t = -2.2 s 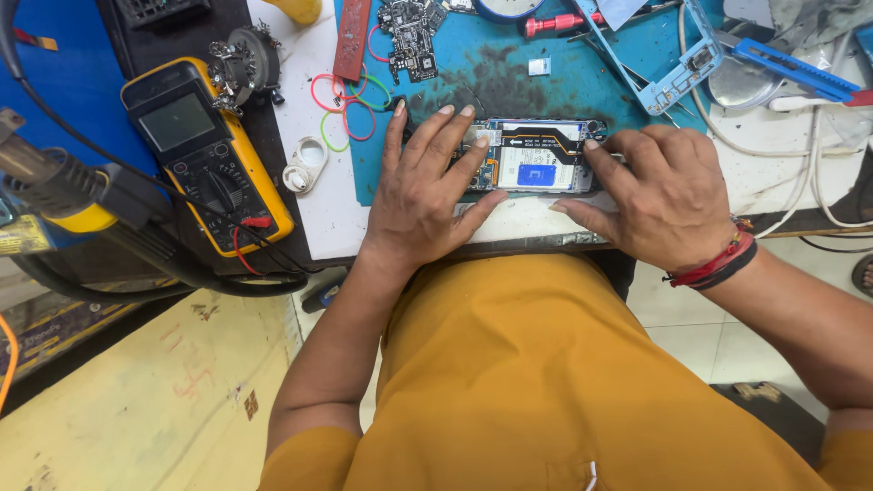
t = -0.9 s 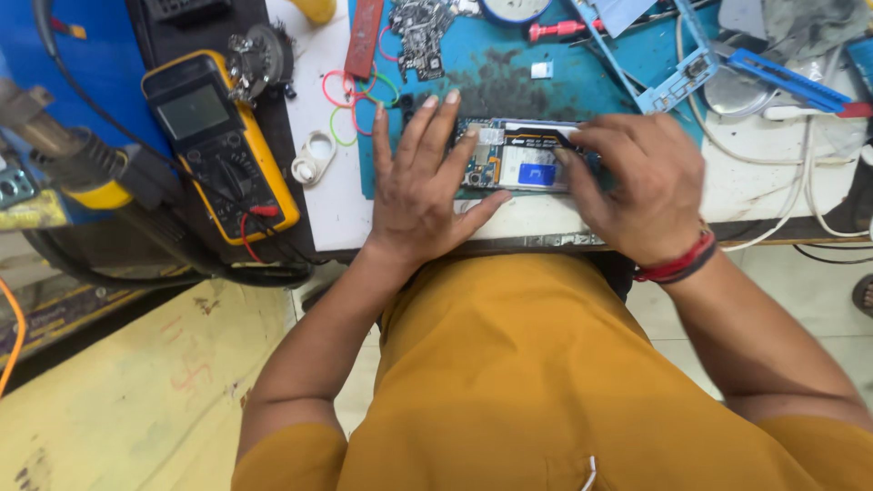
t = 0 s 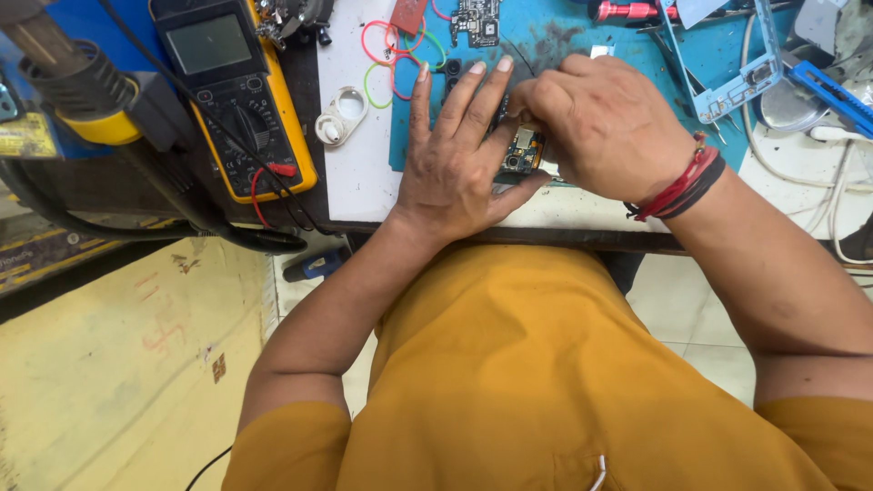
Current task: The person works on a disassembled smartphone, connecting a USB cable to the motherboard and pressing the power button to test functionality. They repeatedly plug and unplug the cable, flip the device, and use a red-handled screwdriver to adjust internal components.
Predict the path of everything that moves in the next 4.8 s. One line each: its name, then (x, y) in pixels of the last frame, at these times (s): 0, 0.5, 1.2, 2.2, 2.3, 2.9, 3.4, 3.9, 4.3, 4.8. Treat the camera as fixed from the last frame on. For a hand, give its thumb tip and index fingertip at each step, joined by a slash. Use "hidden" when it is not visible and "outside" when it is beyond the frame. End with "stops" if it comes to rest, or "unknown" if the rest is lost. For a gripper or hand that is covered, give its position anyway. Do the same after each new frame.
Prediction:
disassembled smartphone: (532, 147) (551, 146) (544, 148) (545, 149) (545, 149) (547, 144) (565, 136) (566, 141) (574, 143) (576, 145)
small silver metal piece: hidden hidden hidden hidden hidden hidden (619, 32) (676, 7) (648, 28) (613, 54)
left hand: (541, 175)/(514, 115) (539, 173)/(508, 109) (530, 174)/(498, 112) (528, 173)/(496, 112) (531, 171)/(495, 113) (532, 172)/(493, 117) (535, 170)/(504, 111) (532, 188)/(525, 91) (528, 190)/(530, 100) (541, 178)/(536, 95)
right hand: (542, 136)/(525, 112) (537, 117)/(533, 109) (543, 123)/(540, 107) (551, 109)/(556, 115) (553, 106)/(557, 114) (577, 110)/(579, 117) (640, 30)/(659, 18) (677, 15)/(687, 10) (685, 4)/(696, 3) (594, 183)/(608, 138)

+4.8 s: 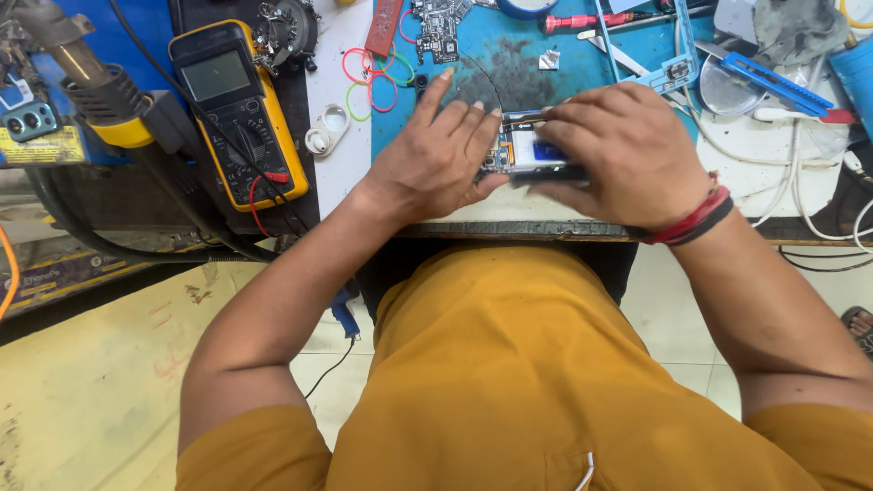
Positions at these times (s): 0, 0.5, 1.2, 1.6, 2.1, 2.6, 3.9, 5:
disassembled smartphone: (532, 145) (557, 98) (519, 128) (527, 141) (537, 157) (490, 127) (481, 111) (530, 133)
white USB cable: (771, 207) (615, 227) (718, 224) (598, 260) (606, 261) (558, 206) (549, 200) (737, 225)
left hand: (508, 179)/(494, 105) (520, 131)/(532, 106) (552, 146)/(551, 90) (550, 163)/(561, 116) (564, 176)/(572, 177) (524, 125)/(510, 56) (514, 118)/(497, 43) (423, 164)/(514, 75)
right hand: (550, 175)/(554, 133) (591, 107)/(572, 107) (553, 210)/(558, 168) (542, 160)/(544, 138) (560, 166)/(561, 148) (552, 209)/(567, 196) (563, 200)/(539, 211) (549, 201)/(559, 139)

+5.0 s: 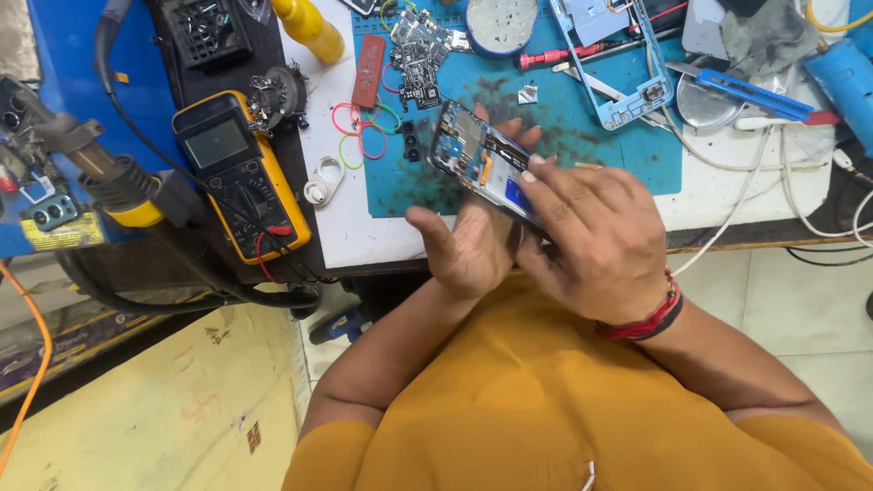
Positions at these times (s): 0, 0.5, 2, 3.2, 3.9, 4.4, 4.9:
disassembled smartphone: (502, 170) (540, 172) (552, 189) (582, 254) (589, 258) (591, 259) (583, 254)
white USB cable: (703, 251) (594, 256) (725, 193) (610, 143) (622, 147) (630, 145) (622, 134)
left hand: (400, 215)/(484, 113) (498, 160)/(507, 140) (526, 194)/(525, 171) (564, 297)/(584, 298) (570, 304)/(586, 302) (582, 312)/(588, 302) (570, 299)/(583, 301)
right hand: (530, 231)/(528, 176) (573, 203)/(565, 176) (578, 221)/(594, 173) (580, 282)/(598, 257) (582, 293)/(601, 264) (591, 290)/(600, 267) (600, 277)/(593, 267)

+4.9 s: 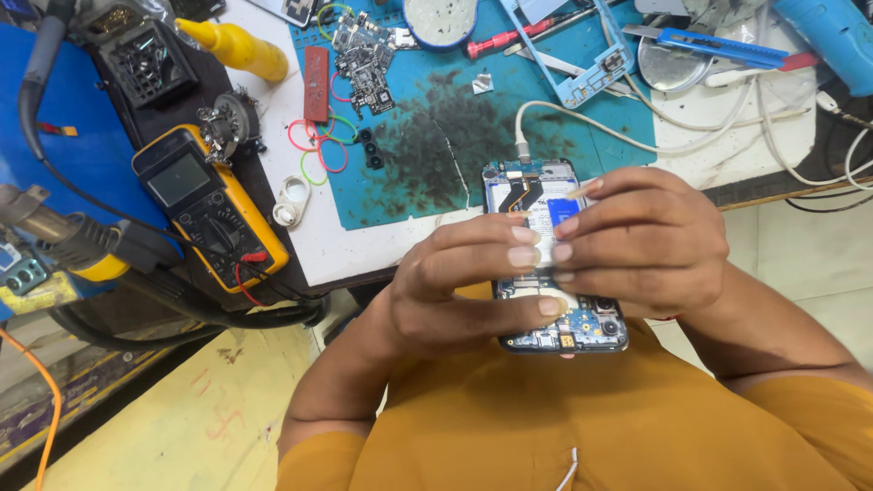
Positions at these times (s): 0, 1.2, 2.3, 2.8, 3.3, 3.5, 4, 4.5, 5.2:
disassembled smartphone: (551, 256) (548, 237) (481, 125) (475, 124) (473, 123) (475, 128) (481, 136) (487, 128) (498, 121)
white USB cable: (580, 120) (557, 135) (660, 179) (649, 182) (644, 194) (649, 197) (688, 194) (752, 217) (775, 223)
left hand: (543, 304)/(550, 312) (498, 244)/(512, 218) (449, 112)/(455, 105) (440, 111)/(449, 104) (437, 110)/(443, 100) (440, 117)/(443, 107) (427, 115)/(430, 114) (435, 129)/(435, 113) (441, 119)/(440, 106)
right hand: (572, 279)/(564, 269) (553, 242)/(561, 214) (502, 169)/(501, 137) (584, 129)/(522, 140) (526, 177)/(511, 162) (515, 183)/(508, 169) (539, 169)/(520, 156) (551, 140)/(528, 132) (561, 134)/(537, 124)

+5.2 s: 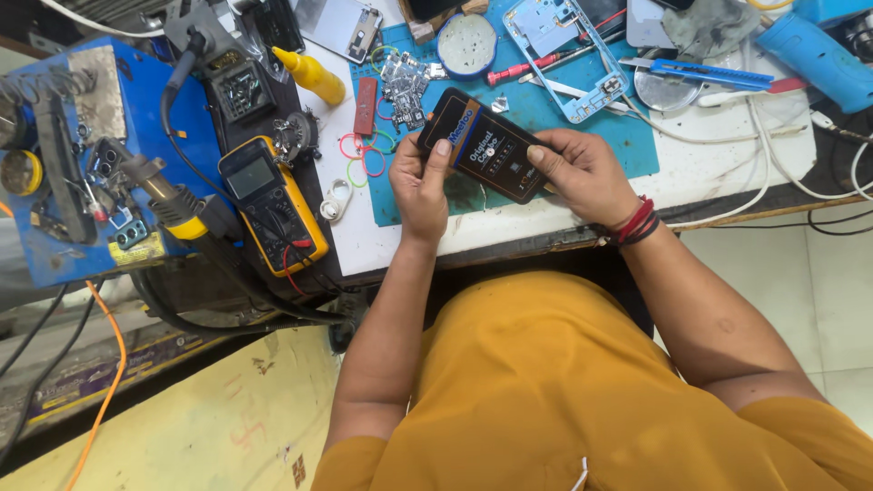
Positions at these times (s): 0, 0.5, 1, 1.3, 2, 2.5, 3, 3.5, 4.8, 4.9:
white USB cable: (716, 218) (709, 205) (693, 197) (691, 194) stops
right hand: (534, 154)/(518, 149) (521, 169)/(512, 151) stops

